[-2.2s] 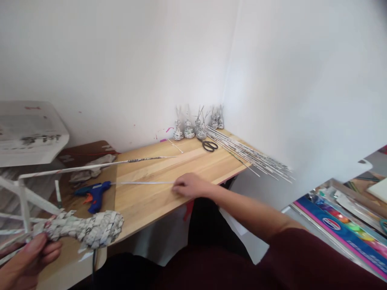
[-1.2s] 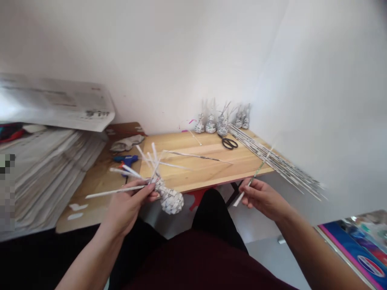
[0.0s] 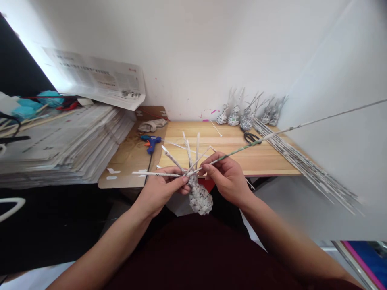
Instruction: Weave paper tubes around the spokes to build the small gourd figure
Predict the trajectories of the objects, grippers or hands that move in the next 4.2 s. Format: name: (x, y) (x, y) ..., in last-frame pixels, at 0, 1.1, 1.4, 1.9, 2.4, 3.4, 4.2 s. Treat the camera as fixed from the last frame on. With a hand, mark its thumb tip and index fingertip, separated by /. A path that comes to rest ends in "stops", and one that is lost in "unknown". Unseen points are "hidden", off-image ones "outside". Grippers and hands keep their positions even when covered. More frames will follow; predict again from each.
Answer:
long paper tube with green print: (272, 135) (270, 141) (268, 136) (260, 142) (265, 141) (250, 152) (247, 148)
left hand: (191, 178)/(188, 176) (190, 179)/(187, 180) (189, 181)/(186, 181) (189, 180)/(185, 174) (193, 186)/(189, 176) (191, 181)/(184, 176) (189, 181)/(181, 175)
right hand: (204, 164)/(205, 168) (198, 168)/(197, 172) (196, 168)/(197, 172) (195, 176)/(195, 169) (191, 184)/(194, 185) (194, 175)/(190, 179) (198, 176)/(204, 182)

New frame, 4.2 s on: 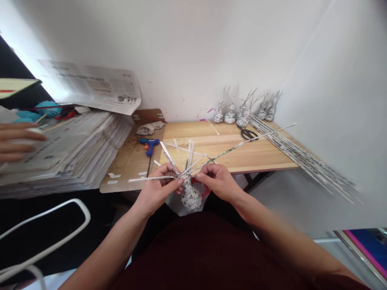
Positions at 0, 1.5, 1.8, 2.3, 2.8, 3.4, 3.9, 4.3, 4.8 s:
woven newspaper gourd with spokes: (190, 193) (183, 162) (185, 141) (191, 126) (183, 128) (190, 121) (188, 126) (192, 130) (195, 135)
long paper tube with green print: (241, 144) (248, 133) (237, 117) (229, 133) (218, 134) (222, 131) (231, 130) (236, 137) (232, 107)
left hand: (186, 180)/(179, 175) (182, 156)/(179, 152) (185, 135)/(182, 132) (192, 117)/(190, 115) (184, 119)/(180, 119) (188, 111)/(183, 111) (184, 117)/(180, 118) (189, 122)/(185, 122) (192, 125)/(189, 124)
right hand: (195, 175)/(201, 180) (212, 137)/(207, 134) (212, 120)/(208, 120) (200, 126)/(199, 125) (192, 139)/(195, 143) (182, 150)/(181, 151) (197, 130)/(201, 135) (196, 123)/(196, 119) (204, 113)/(202, 113)

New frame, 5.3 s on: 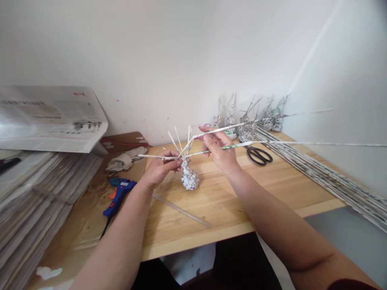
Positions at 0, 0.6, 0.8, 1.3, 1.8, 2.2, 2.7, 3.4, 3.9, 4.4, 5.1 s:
woven newspaper gourd with spokes: (189, 176) (190, 178) (192, 179) (193, 179) (192, 178) (192, 178) (190, 175) (191, 175) (187, 173) (185, 170) (183, 169)
long paper tube with green print: (257, 143) (252, 111) (242, 87) (232, 77) (254, 95) (249, 87) (262, 99) (253, 207) (252, 208) (248, 158) (232, 148)
left hand: (183, 162)/(178, 160) (183, 162)/(181, 162) (185, 163)/(183, 163) (186, 165)/(185, 163) (186, 166)/(185, 163) (187, 166)/(186, 163) (188, 162)/(185, 161) (190, 161)/(185, 162) (188, 162)/(185, 161) (184, 155)/(181, 158) (183, 157)/(184, 156)
right hand: (204, 136)/(200, 129) (198, 144)/(196, 140) (198, 144)/(194, 140) (189, 153)/(189, 152) (190, 153)/(190, 151) (191, 150)/(192, 150) (190, 153)/(188, 146) (196, 142)/(192, 139) (187, 152)/(191, 156) (188, 150)/(191, 153) (189, 156)/(180, 154)

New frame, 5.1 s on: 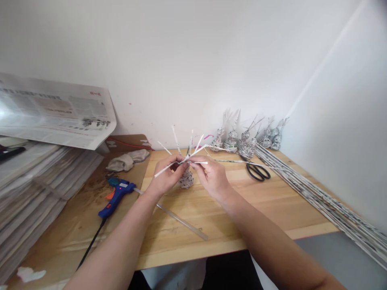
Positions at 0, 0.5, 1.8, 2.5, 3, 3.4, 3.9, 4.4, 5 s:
long paper tube with green print: (236, 162) (241, 171) (237, 162) (242, 162) (244, 163) (246, 168) (246, 168) (246, 169) (246, 171)
right hand: (194, 165)/(186, 162) (192, 165)/(187, 161) (201, 158)/(207, 155) (203, 160)/(205, 145) (204, 152)/(202, 148) (194, 162)/(192, 162) (199, 159)/(197, 156) (198, 158)/(198, 158) (195, 162)/(194, 163)

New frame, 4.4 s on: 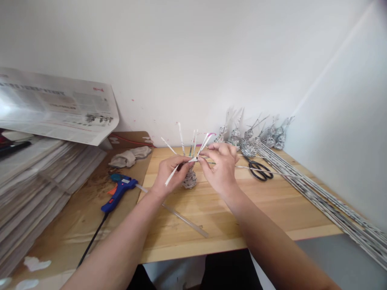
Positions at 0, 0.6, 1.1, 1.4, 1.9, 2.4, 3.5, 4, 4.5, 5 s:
long paper tube with green print: (249, 168) (249, 170) (249, 172) (249, 173) (250, 172) (250, 172) (251, 182) (245, 161) (222, 138) (236, 157)
left hand: (193, 164)/(195, 162) (193, 166)/(195, 166) (187, 162)/(186, 150) (172, 149)/(164, 143) (192, 167)/(192, 149) (193, 164)/(191, 161) (191, 163)/(189, 162) (190, 164)/(188, 168) (189, 163)/(187, 165) (189, 162)/(186, 163)
right hand: (200, 156)/(200, 156) (197, 160)/(196, 161) (195, 161)/(195, 161) (196, 161)/(197, 162) (196, 161)/(197, 161) (196, 161)/(193, 162) (195, 164)/(192, 165) (199, 160)/(196, 158) (204, 156)/(199, 152) (198, 160)/(195, 160)

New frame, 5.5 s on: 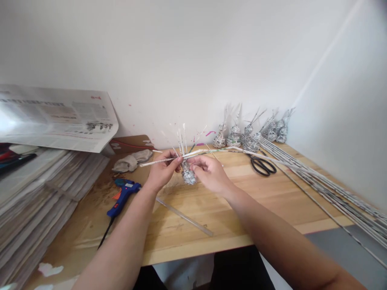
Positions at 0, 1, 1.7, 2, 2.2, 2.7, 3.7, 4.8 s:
long paper tube with green print: (239, 150) (233, 129) (243, 109) (240, 140) (239, 140) (238, 143) (239, 148) (235, 156)
left hand: (184, 159)/(179, 161) (191, 164)/(189, 165) (191, 167)/(189, 167) (189, 166)/(186, 164) (189, 166)/(187, 164) (188, 164)/(186, 163) stops
right hand: (190, 167)/(188, 164) (205, 149)/(205, 145) (197, 156)/(199, 141) (202, 154)/(211, 146) (193, 162)/(194, 160) (196, 164)/(193, 162) (192, 163)/(194, 164) (195, 162)/(194, 153)

